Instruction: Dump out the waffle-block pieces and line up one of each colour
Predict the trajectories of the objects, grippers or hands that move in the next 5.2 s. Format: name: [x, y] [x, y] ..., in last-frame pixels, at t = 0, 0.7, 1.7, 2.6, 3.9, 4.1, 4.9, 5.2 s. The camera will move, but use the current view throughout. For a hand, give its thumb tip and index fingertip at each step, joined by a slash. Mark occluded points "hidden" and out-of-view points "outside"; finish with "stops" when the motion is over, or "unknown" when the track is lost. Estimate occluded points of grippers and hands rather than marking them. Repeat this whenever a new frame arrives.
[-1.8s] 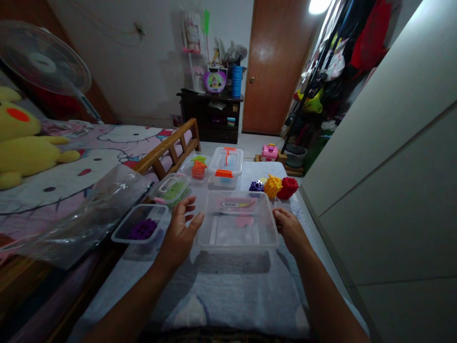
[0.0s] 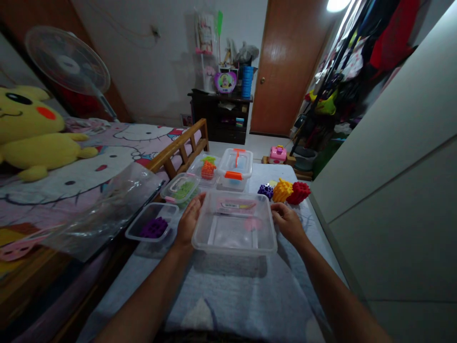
large clear plastic tub: [235, 224] [234, 224] [225, 230] stops
dark blue waffle-block stack: [266, 191] [266, 191] hidden [257, 192] [238, 235] [245, 239] [250, 233] [232, 231]
left hand: [202, 200]/[206, 194] [205, 222]/[205, 195] unknown
right hand: [272, 212]/[268, 210] [267, 190]/[260, 182] [259, 194]/[258, 192] [258, 196]/[259, 193] [243, 248]/[236, 235] [251, 247]/[244, 240] [257, 246]/[248, 233] [235, 242]/[231, 226]

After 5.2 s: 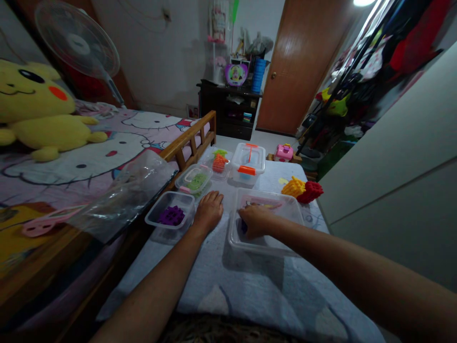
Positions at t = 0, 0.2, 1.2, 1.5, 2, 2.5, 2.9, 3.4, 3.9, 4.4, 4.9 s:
dark blue waffle-block stack: [243, 225] [241, 226] [247, 224] [244, 220] [243, 215] stops
yellow waffle-block stack: [296, 186] [296, 186] [296, 186] [296, 186] [296, 186] [296, 186] [293, 187] [291, 187] [291, 187] [287, 183] [263, 233]
right hand: [248, 235]/[243, 220] [244, 235]/[240, 219] [253, 230]/[252, 232] [247, 225]/[244, 226] [248, 221]/[249, 216] [300, 188]/[296, 172] [294, 199]/[290, 169] [295, 195]/[287, 173] [295, 193]/[288, 173] [287, 197]/[276, 167] [270, 244]/[261, 227]

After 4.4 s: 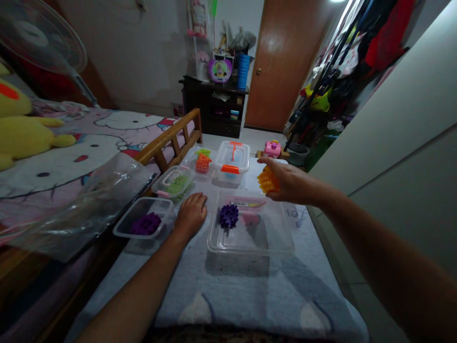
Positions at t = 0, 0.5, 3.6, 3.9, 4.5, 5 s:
yellow waffle-block stack: [268, 180] [248, 232] [226, 234] stops
right hand: [268, 195]/[257, 164] [255, 243]/[246, 227] [238, 237]/[230, 238] [255, 209]/[245, 203] [277, 195]/[267, 180] [268, 192]/[267, 189]

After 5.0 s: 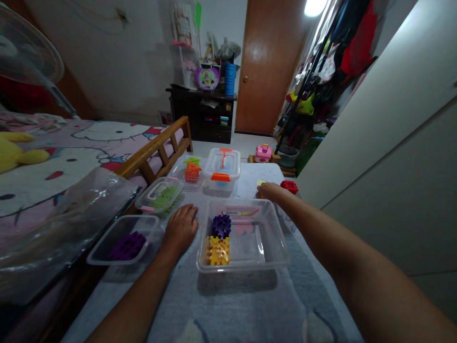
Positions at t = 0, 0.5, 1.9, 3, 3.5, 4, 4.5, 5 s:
yellow waffle-block stack: [261, 194] [264, 194] [245, 216] [245, 235] [244, 234] [238, 227] stops
right hand: [261, 198]/[260, 195] [263, 198]/[261, 190] [239, 239]/[235, 228] [248, 231]/[238, 222] [243, 236]/[236, 233] [236, 231]/[232, 221] [267, 220]/[268, 209] [289, 196]/[288, 174]

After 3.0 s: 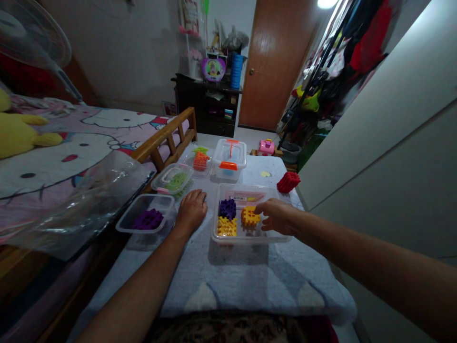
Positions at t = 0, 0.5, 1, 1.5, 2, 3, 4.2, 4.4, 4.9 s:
yellow waffle-block stack: [250, 217] [249, 216] [244, 210] stops
red waffle-block stack: [291, 179] [291, 179] [291, 179] [291, 179] [290, 179] [285, 180] [261, 214] [254, 224] [252, 227]
right hand: [254, 213]/[244, 206] [249, 218]/[242, 215] [243, 213]/[239, 205] [273, 201]/[274, 193] [292, 186]/[292, 166] [289, 188]/[282, 178] unknown

